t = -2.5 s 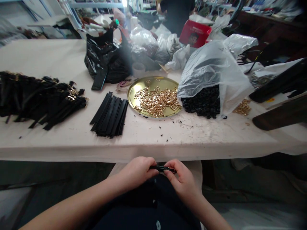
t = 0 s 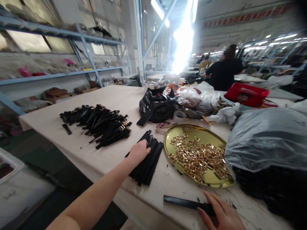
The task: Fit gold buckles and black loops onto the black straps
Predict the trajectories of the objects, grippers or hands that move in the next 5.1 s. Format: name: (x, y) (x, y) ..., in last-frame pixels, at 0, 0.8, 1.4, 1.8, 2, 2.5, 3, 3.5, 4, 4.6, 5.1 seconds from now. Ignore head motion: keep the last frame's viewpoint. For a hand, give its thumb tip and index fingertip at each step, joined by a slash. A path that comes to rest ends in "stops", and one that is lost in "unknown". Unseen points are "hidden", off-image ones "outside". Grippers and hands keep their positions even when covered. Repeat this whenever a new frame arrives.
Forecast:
black strap: hidden (143, 153) (172, 188) (176, 198) (181, 209) outside outside outside (207, 227) (191, 192) (202, 220)
small black loop: hidden hidden (246, 193) (220, 196) (221, 205) outside outside outside hidden hidden hidden
gold buckle: hidden hidden hidden hidden hidden hidden hidden hidden hidden (218, 170) (225, 229)
left hand: (149, 147)/(146, 145) (151, 147)/(147, 149) (175, 167)/(168, 170) (183, 181)/(176, 182) (189, 197)/(182, 193) outside/(194, 227) outside outside (211, 229)/(209, 217) (196, 196)/(197, 203) outside

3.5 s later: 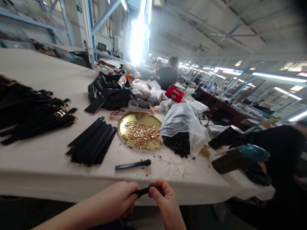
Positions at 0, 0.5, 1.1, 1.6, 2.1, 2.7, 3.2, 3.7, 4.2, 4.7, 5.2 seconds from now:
black strap: (138, 192) (144, 171) (135, 155) (140, 166) (139, 171) (140, 172) (142, 173) (147, 177) (150, 182) (150, 180) (148, 177)
gold buckle: hidden hidden (155, 141) (151, 164) (149, 175) (150, 170) (145, 171) (148, 177) (148, 181) (147, 181) (145, 179)
left hand: (139, 194)/(138, 204) (145, 170)/(146, 166) (138, 156)/(139, 161) (150, 167)/(148, 168) (146, 175)/(147, 176) (147, 173)/(149, 177) (147, 174)/(143, 178) (151, 179)/(148, 184) (150, 188)/(146, 193) (149, 182)/(145, 191) (145, 183)/(144, 187)
right hand: (149, 188)/(150, 186) (146, 173)/(145, 170) (154, 143)/(154, 144) (151, 164)/(147, 163) (147, 178)/(144, 168) (151, 170)/(149, 167) (150, 169)/(149, 175) (155, 173)/(153, 179) (154, 180)/(151, 178) (151, 178)/(149, 179) (148, 176)/(147, 176)

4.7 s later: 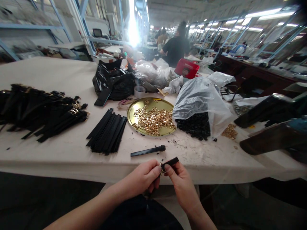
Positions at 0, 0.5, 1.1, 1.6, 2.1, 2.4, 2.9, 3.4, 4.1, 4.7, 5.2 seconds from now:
black strap: (164, 166) (162, 163) (163, 164) (158, 168) (156, 170) (154, 168) (154, 170) (157, 171) (166, 162) (166, 162) (163, 155)
gold buckle: (161, 167) (159, 165) (160, 164) (161, 166) (160, 166) (160, 166) (160, 168) (163, 165) (163, 160) (162, 160) (167, 156)
left hand: (163, 168)/(160, 177) (159, 169)/(159, 173) (162, 167)/(159, 172) (163, 171)/(159, 174) (163, 173)/(159, 175) (162, 171)/(159, 175) (160, 173)/(156, 176) (167, 172)/(161, 177) (163, 156)/(159, 168) (163, 161)/(167, 159) (167, 154)/(167, 156)
right hand: (165, 165)/(163, 165) (162, 162)/(161, 162) (164, 162)/(161, 163) (166, 163)/(162, 165) (163, 165)/(159, 168) (163, 165)/(159, 169) (163, 166)/(159, 167) (168, 165)/(167, 166) (165, 166)/(165, 160) (168, 165)/(165, 162) (201, 138)/(201, 137)

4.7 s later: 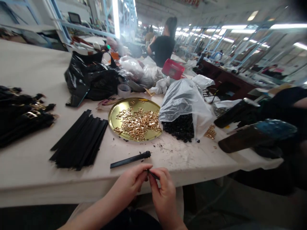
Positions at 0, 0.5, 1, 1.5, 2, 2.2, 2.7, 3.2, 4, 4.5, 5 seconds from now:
black strap: (151, 173) (149, 165) (147, 170) (143, 171) (144, 167) (144, 165) (144, 172) (144, 177) (142, 175) (143, 178) (141, 184)
gold buckle: (147, 171) (153, 165) (151, 171) (146, 172) (147, 169) (146, 166) (148, 172) (148, 177) (148, 171) (155, 176) (155, 181)
small black loop: hidden (186, 140) (182, 142) (160, 167) (156, 163) (156, 160) (156, 167) (156, 174) hidden hidden hidden
left hand: (147, 173)/(152, 169) (152, 164)/(153, 165) (153, 169)/(152, 169) (146, 170)/(146, 169) (147, 165)/(146, 166) (147, 164)/(146, 164) (148, 171)/(148, 174) (148, 178)/(148, 183) (148, 174)/(145, 174) (147, 176)/(148, 177) (143, 187)/(145, 188)
right hand: (153, 177)/(149, 174) (187, 142)/(186, 140) (182, 144)/(181, 142) (161, 170)/(160, 161) (159, 164)/(157, 158) (159, 161)/(158, 156) (158, 167)/(156, 158) (158, 172)/(155, 166) (151, 178)/(148, 171) (150, 178)/(153, 181) (147, 185)/(150, 177)

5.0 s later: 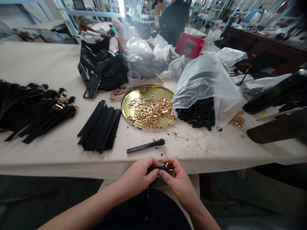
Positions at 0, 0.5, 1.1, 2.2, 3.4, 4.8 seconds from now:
black strap: (155, 169) (155, 182) (154, 181) (152, 180) (138, 137) (137, 135)
black strap: hidden hidden hidden hidden (101, 131) (155, 166)
gold buckle: (169, 167) (171, 178) (169, 183) (168, 180) (151, 137) (153, 136)
left hand: (158, 172)/(159, 173) (156, 187)/(154, 185) (156, 186)/(153, 186) (153, 183)/(152, 187) (107, 121)/(104, 120) (166, 156)/(165, 156)
right hand: (161, 170)/(164, 163) (161, 180)/(164, 173) (158, 183)/(161, 180) (161, 181)/(160, 177) (150, 146)/(152, 134) (189, 133)/(187, 128)

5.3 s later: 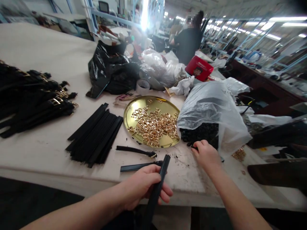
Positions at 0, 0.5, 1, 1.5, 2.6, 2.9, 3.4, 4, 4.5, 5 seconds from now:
black strap: (156, 192) (161, 184) (161, 207) (161, 202) (148, 200) (152, 170) (139, 162) (146, 186) (151, 195) (147, 188)
small black loop: (193, 146) (183, 177) (167, 209) (168, 205) (154, 199) hidden hidden hidden hidden hidden
gold buckle: hidden hidden hidden hidden hidden hidden (166, 139) (163, 201) (168, 204) (172, 186)
left hand: (165, 180)/(166, 177) (164, 187)/(166, 190) (161, 206)/(155, 214) (160, 203)/(155, 210) (151, 206)/(154, 199) (153, 171)/(151, 178) (148, 155)/(143, 165) (166, 194)/(158, 190) (162, 200)/(160, 194) (156, 188)/(153, 194)
right hand: (194, 148)/(194, 149) (187, 180)/(183, 168) (171, 214)/(166, 200) (171, 208)/(167, 193) (155, 205)/(157, 196) (157, 172)/(155, 174) (167, 139)/(166, 140) (167, 202)/(163, 187) (162, 208)/(157, 195) (173, 189)/(171, 175)

